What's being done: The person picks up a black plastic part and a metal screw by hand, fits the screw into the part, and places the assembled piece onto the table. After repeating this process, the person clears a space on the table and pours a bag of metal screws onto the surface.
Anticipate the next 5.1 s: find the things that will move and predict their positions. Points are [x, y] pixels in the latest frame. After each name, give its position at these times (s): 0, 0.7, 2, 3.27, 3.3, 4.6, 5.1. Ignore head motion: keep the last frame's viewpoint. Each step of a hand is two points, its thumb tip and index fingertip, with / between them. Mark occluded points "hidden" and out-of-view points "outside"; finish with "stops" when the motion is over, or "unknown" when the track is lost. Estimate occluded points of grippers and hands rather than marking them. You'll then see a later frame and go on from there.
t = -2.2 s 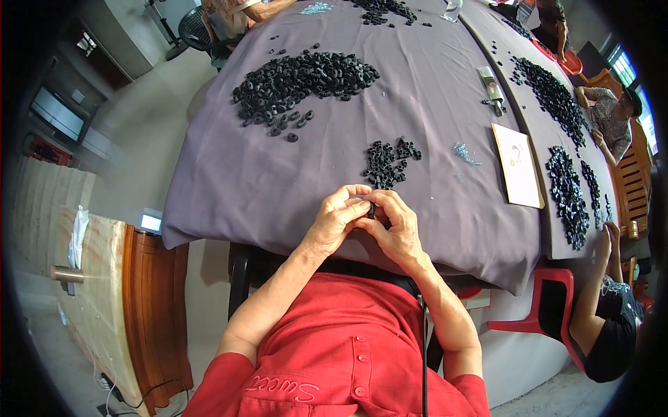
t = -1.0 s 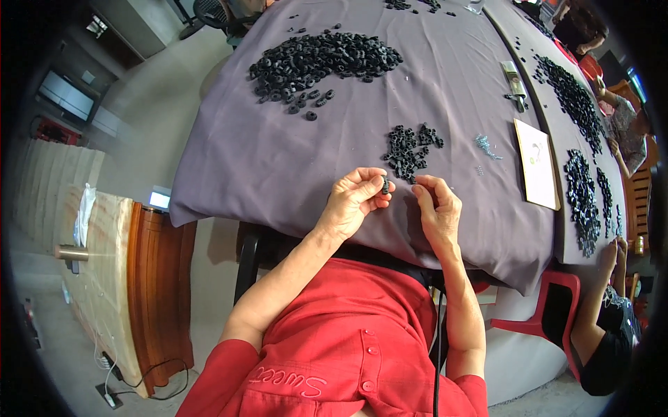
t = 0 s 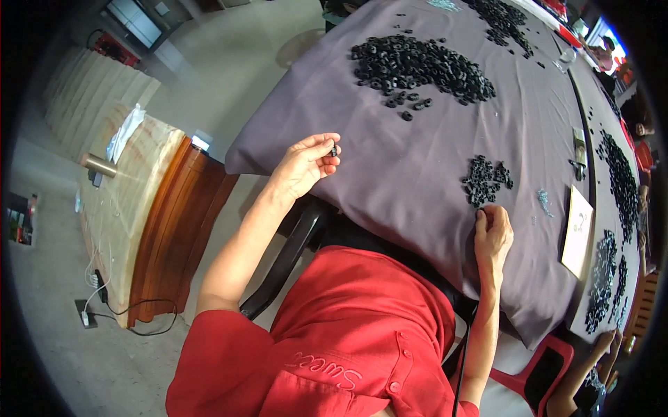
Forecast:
left hand: [329, 141]/[337, 138] [295, 202]/[293, 190] [407, 122]/[404, 114] [460, 207]/[464, 196] stops
right hand: [483, 212]/[487, 212] [482, 212]/[487, 213] [485, 214]/[491, 211] [482, 214]/[486, 207] [483, 214]/[486, 207] [516, 226]/[514, 219] [530, 217]/[533, 219]

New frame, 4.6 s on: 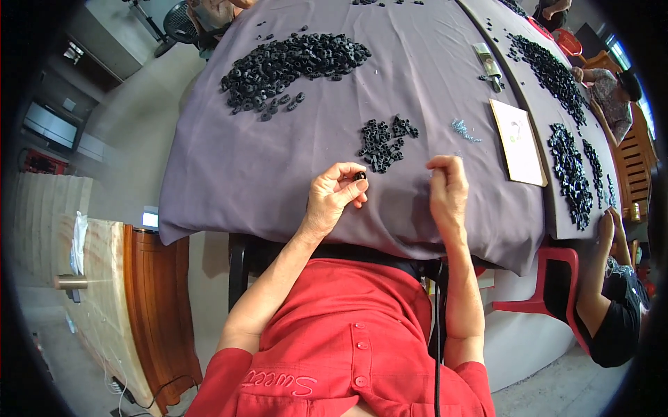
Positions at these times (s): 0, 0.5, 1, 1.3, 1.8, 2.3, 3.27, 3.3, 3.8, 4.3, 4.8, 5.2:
black plastic part: [360, 177] [362, 175] [366, 177] [369, 180] [370, 177] [377, 176] [376, 180] stops
left hand: [363, 183]/[363, 170] [367, 183]/[368, 168] [358, 173]/[369, 167] [362, 176]/[366, 173] [362, 173]/[368, 173] [366, 168]/[370, 165] [369, 173]/[374, 170] [369, 173]/[374, 171] [374, 182]/[376, 179] [371, 180]/[372, 177] [367, 174]/[369, 174] [372, 180]/[372, 177]
right hand: [441, 172]/[434, 166] [458, 154]/[463, 155] [379, 186]/[382, 183] [374, 188]/[380, 184] [372, 183]/[377, 175] [390, 178]/[386, 169] [386, 187]/[389, 182] stops

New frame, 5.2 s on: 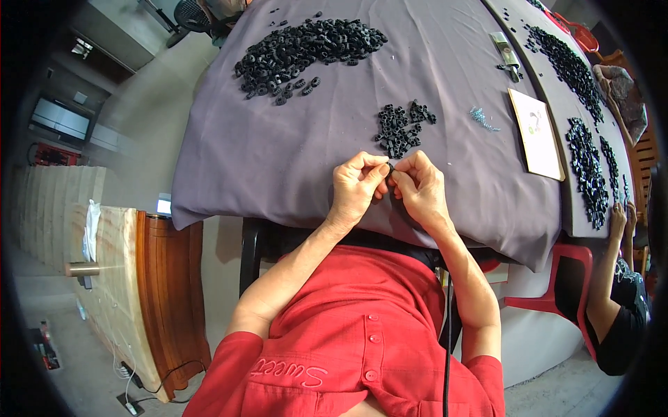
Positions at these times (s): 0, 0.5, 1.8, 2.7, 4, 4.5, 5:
left hand: [387, 166]/[387, 163] [380, 159]/[383, 158] [380, 159]/[384, 150] [376, 159]/[383, 156] [233, 207]/[230, 208] [232, 224]/[221, 220] [262, 197]/[256, 195]
right hand: [397, 173]/[401, 172] [391, 176]/[395, 169] [379, 181]/[384, 155] [499, 135]/[500, 127] [438, 156]/[441, 154] [429, 160]/[433, 158] [428, 161]/[434, 157]

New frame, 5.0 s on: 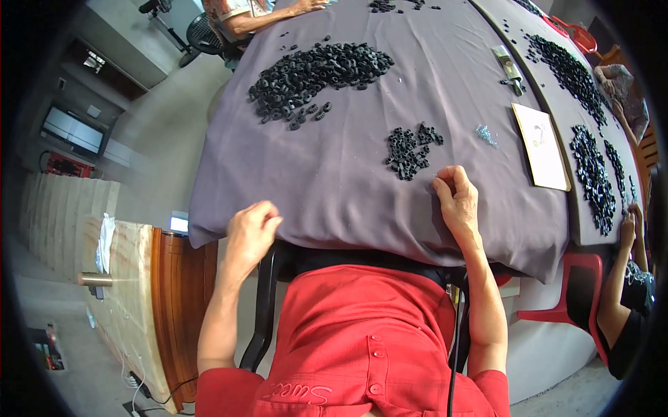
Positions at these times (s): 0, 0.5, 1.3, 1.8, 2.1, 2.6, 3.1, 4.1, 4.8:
small metal screw: hidden hidden hidden [418, 179] [406, 185] [396, 193] hidden hidden hidden
left hand: [279, 219]/[273, 218] [378, 156]/[378, 151] [328, 111]/[325, 105] [398, 194]/[401, 189] [399, 193]/[400, 189] [387, 188]/[384, 187] [387, 189]/[386, 184] [386, 196]/[390, 194] [376, 187]/[379, 184]
right hand: [437, 182]/[442, 178] [433, 183]/[436, 177] [430, 184]/[432, 178] [427, 190]/[426, 183] [416, 195]/[414, 188] [403, 203]/[402, 197] [405, 206]/[402, 198] [398, 209]/[404, 197] [404, 181]/[408, 174]

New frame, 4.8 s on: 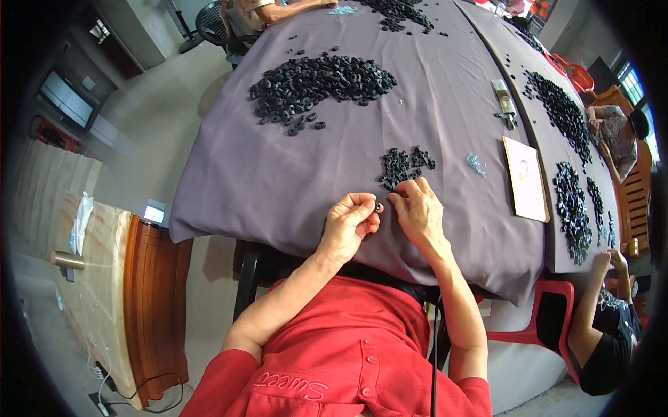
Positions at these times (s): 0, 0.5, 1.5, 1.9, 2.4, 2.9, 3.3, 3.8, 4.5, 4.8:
black plastic part: [377, 206] [379, 206] [379, 208] [378, 206] [377, 208] [381, 205] [380, 208] [382, 208] [380, 212] [382, 220]
right hand: [395, 198]/[400, 191] [399, 199]/[399, 193] [394, 211]/[395, 204] [389, 211]/[390, 207] [386, 215]/[387, 214] [390, 208]/[391, 205] [387, 213]/[389, 212] [387, 212]/[389, 213] [380, 223]/[388, 210] [375, 235]/[377, 207]

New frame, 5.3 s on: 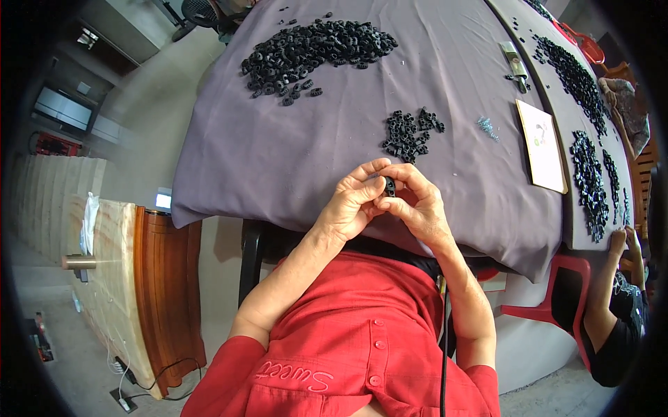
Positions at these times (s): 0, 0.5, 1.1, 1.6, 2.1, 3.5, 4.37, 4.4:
black plastic part: [389, 187] [388, 184] [310, 174] [231, 222] hidden hidden hidden hidden
left hand: [380, 178]/[386, 160] [381, 177]/[384, 160] [304, 156]/[309, 151] [229, 214]/[240, 213] [250, 223]/[257, 223] [399, 149]/[399, 143] [320, 99]/[318, 93] [321, 100]/[319, 95]
right hand: [379, 203]/[384, 176] [378, 197]/[384, 176] [414, 173]/[417, 166] [412, 177]/[414, 171] [426, 167]/[426, 163] [411, 173]/[416, 166] stops

